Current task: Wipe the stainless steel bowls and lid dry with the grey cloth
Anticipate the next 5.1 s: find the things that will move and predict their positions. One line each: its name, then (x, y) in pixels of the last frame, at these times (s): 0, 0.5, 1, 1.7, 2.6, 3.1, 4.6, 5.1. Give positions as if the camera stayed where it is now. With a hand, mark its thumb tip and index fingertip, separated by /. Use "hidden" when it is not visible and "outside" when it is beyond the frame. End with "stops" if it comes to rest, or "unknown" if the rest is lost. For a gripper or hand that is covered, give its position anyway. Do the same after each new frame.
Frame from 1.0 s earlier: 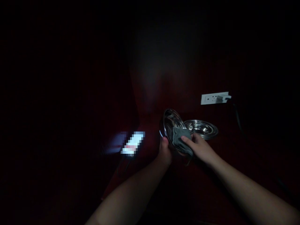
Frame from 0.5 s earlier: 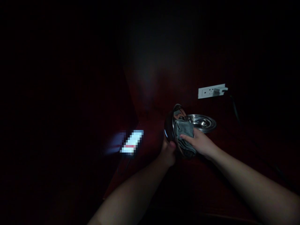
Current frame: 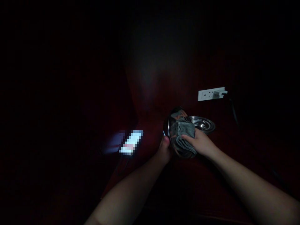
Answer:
stainless steel bowl: (179, 131) (179, 132) (179, 131) (180, 133) (181, 133) (181, 135) (184, 140) (185, 143)
left hand: (166, 136)/(182, 129) (163, 139)/(179, 129) (161, 134)/(182, 130) (160, 132)/(182, 129) (162, 129)/(183, 129) (161, 127)/(184, 128) (165, 129)/(184, 131) (165, 130)/(186, 135)
right hand: (182, 135)/(181, 131) (185, 131)/(184, 128) (186, 129)/(185, 128) (184, 132)/(185, 126) (187, 131)/(186, 128) (188, 130)/(188, 127) (186, 131)/(190, 127) (185, 133)/(189, 129)

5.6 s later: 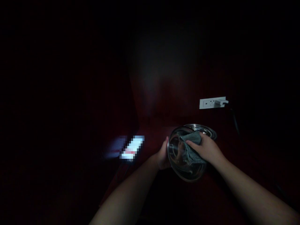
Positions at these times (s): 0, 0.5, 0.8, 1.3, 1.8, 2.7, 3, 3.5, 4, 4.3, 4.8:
stainless steel bowl: (187, 154) (187, 154) (187, 146) (185, 144) (186, 144) (187, 145) (186, 144) (186, 145) (187, 148) (187, 147) (186, 141)
grey cloth: (193, 147) (194, 147) (196, 143) (195, 143) (195, 143) (196, 144) (196, 143) (196, 145) (197, 146) (196, 145) (198, 141)
left hand: (167, 138)/(188, 148) (167, 137)/(189, 147) (164, 137)/(186, 143) (177, 147)/(177, 135) (175, 145)/(178, 139) (176, 146)/(179, 137) (175, 145)/(178, 138) (173, 142)/(177, 138) (170, 140)/(180, 143) (167, 138)/(179, 140) (166, 140)/(172, 133)
right hand: (187, 140)/(190, 137) (189, 138)/(191, 139) (193, 136)/(195, 137) (193, 136)/(196, 135) (192, 138)/(195, 134) (192, 137)/(195, 135) (195, 135)/(196, 135) (194, 136)/(195, 138) (194, 137)/(196, 139) (195, 136)/(196, 138) (197, 133)/(198, 133)

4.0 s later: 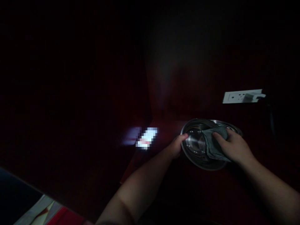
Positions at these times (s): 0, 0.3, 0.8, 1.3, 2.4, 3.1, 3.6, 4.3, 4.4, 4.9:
stainless steel bowl: (204, 144) (205, 143) (204, 136) (200, 137) (204, 140) stops
left hand: (187, 134)/(197, 137) (184, 131)/(196, 135) (182, 133)/(188, 127) (186, 134)/(191, 132) (190, 138)/(196, 138) (192, 139)/(197, 135) stops
right hand: (214, 133)/(215, 136) (215, 132)/(216, 135) (219, 129)/(219, 130) (216, 130)/(217, 130) (216, 132)/(219, 130) stops

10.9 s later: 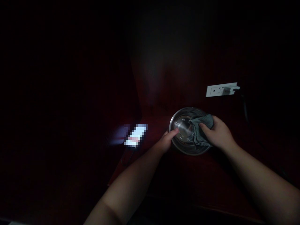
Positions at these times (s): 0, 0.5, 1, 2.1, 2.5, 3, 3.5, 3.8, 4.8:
left hand: (178, 128)/(184, 127) (179, 128)/(184, 127) (178, 128)/(184, 127) (183, 136)/(185, 122) (181, 133)/(184, 122) (179, 132)/(183, 124) (177, 131)/(181, 126) (174, 130)/(178, 128) (177, 130)/(184, 130)

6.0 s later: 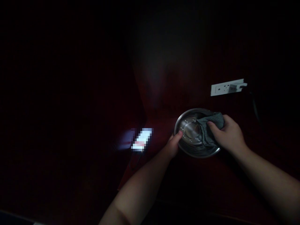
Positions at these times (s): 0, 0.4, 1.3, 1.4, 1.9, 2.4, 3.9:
left hand: (181, 131)/(187, 129) (181, 131)/(187, 129) (182, 131)/(188, 129) (182, 131)/(188, 130) (188, 137)/(190, 127) stops

